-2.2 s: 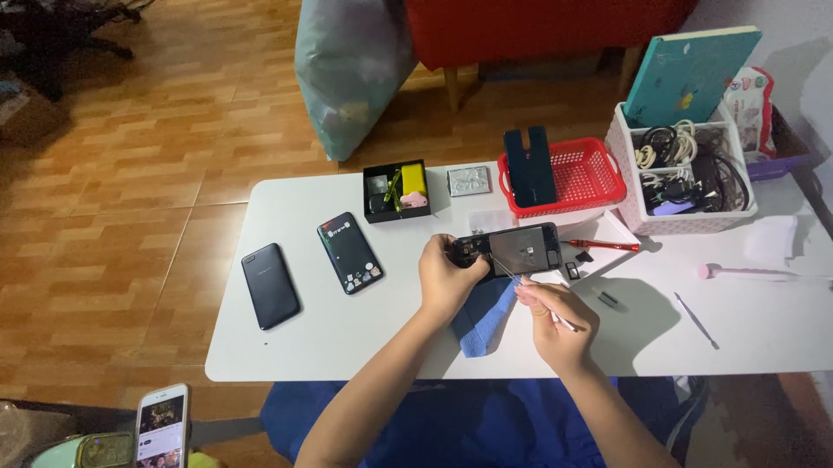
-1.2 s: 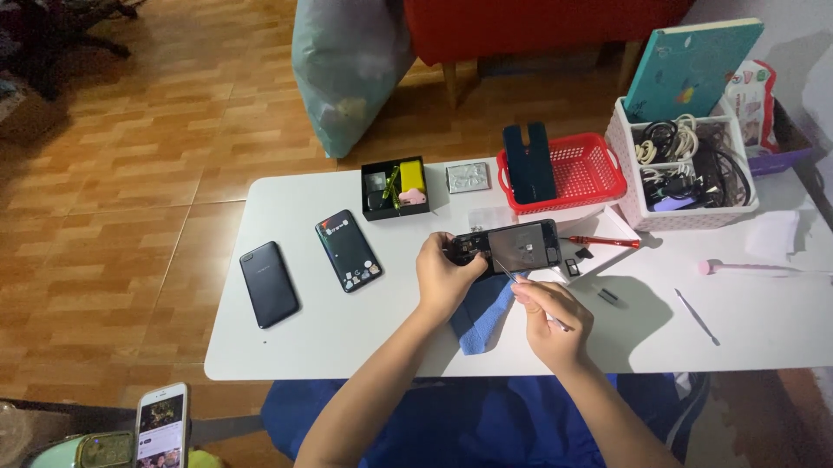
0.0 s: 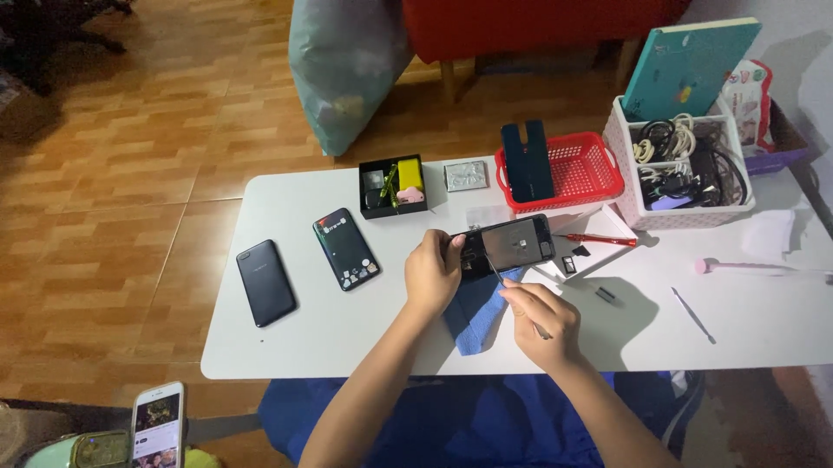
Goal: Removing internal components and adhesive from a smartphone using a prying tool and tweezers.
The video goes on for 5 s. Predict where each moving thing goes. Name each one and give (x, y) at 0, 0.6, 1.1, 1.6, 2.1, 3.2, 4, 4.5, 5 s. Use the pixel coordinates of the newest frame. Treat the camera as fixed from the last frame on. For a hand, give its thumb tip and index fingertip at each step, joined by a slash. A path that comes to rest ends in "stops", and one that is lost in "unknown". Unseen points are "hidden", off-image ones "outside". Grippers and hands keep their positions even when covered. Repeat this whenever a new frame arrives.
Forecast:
metal tweezers: (515, 299) (514, 297) (513, 295) (511, 299) (509, 305) (518, 309) (517, 313) (509, 324) (515, 319)
left hand: (458, 237)/(449, 247) (454, 235)/(446, 245) (454, 236)/(443, 249) (445, 235)/(441, 250) (447, 240)/(438, 247) (441, 242)/(441, 253) (444, 243)/(444, 253) stops
right hand: (509, 291)/(500, 295) (506, 290)/(498, 295) (503, 288)/(496, 293) (501, 290)/(494, 296) (503, 298)/(492, 295) (512, 306)/(505, 304) (512, 312)/(504, 309) (507, 327)/(501, 324) (518, 332)/(523, 333)

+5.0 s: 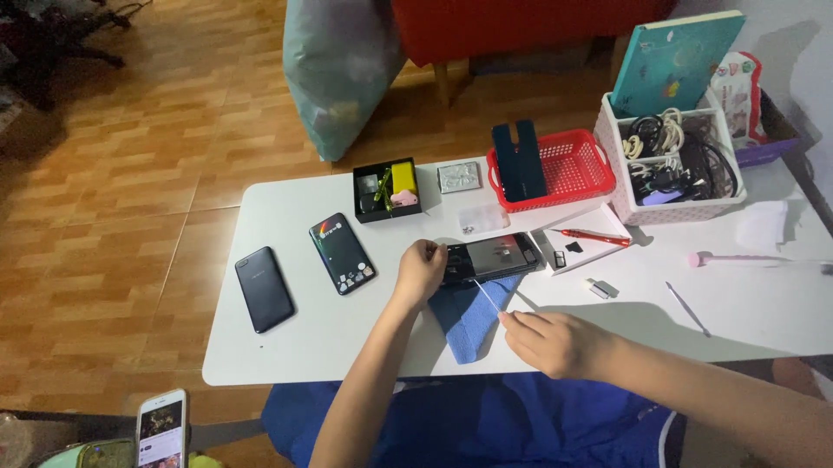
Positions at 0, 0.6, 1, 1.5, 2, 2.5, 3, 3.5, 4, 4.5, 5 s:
metal tweezers: (505, 319) (511, 318) (513, 311) (528, 309) (529, 303) (534, 285) (537, 296) (532, 304) (526, 297) stops
right hand: (508, 331)/(514, 332) (511, 332)/(509, 331) (511, 321)/(499, 315) (520, 308)/(501, 297) (518, 312)/(512, 312) (540, 292)/(528, 284) (546, 299)/(532, 293) (544, 320)/(534, 306) (535, 313)/(523, 296) (535, 302)/(522, 294) (538, 297)/(526, 291)

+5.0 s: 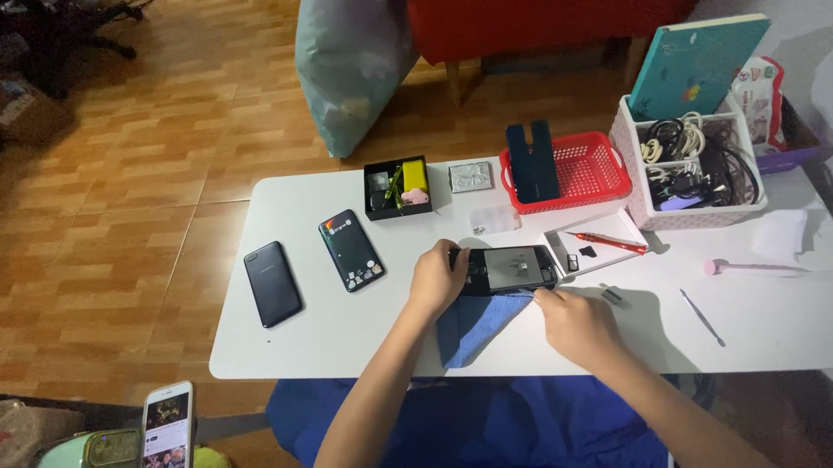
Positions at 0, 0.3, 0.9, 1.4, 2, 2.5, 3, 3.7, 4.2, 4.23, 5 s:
opened black smartphone: (505, 268) (507, 273) (510, 279) (516, 288) (511, 281) (512, 279) (510, 285) (507, 269) (497, 272) (497, 273) (484, 293)
metal tweezers: (538, 296) (538, 305) (550, 309) (561, 322) (568, 331) (521, 258) (519, 238) (539, 215) (521, 216) (520, 218) (486, 239)
blue cloth: (471, 322) (471, 322) (471, 322) (471, 322) (471, 322) (471, 322) (470, 323) (480, 298) (475, 315) (482, 316) (485, 319)
left hand: (462, 249)/(454, 252) (466, 253)/(458, 256) (471, 257)/(455, 251) (477, 259)/(465, 262) (470, 254)/(460, 256) (478, 253)/(468, 248) (450, 258)/(445, 248) (470, 321)/(467, 311) (489, 349)/(500, 336) (480, 339)/(488, 323) (432, 283)/(431, 286)
right hand: (549, 303)/(537, 297) (558, 326)/(539, 307) (570, 325)/(549, 309) (562, 321)/(571, 354) (582, 340)/(559, 334) (515, 287)/(525, 249) (515, 272)/(534, 266) (518, 251)/(557, 253) (501, 254)/(542, 249) (499, 256)/(535, 250) (482, 277)/(498, 267)

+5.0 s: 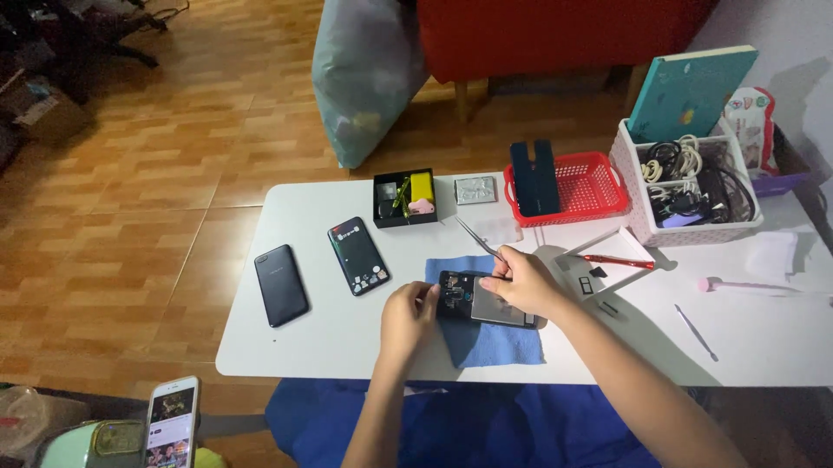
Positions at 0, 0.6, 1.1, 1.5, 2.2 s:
metal tweezers: (489, 248) (482, 255) (534, 223) (668, 302) (680, 312)
small black phone component: (424, 291) (420, 289) (451, 248) (568, 267) hidden
left hand: (437, 288)/(434, 292) (412, 286)/(414, 289) (442, 243)/(445, 241) (559, 260)/(562, 262) (565, 288)/(568, 275)
right hand: (484, 284)/(500, 276) (486, 288)/(505, 279) (548, 231)/(542, 259) (669, 307)/(637, 338) (672, 334)/(673, 314)

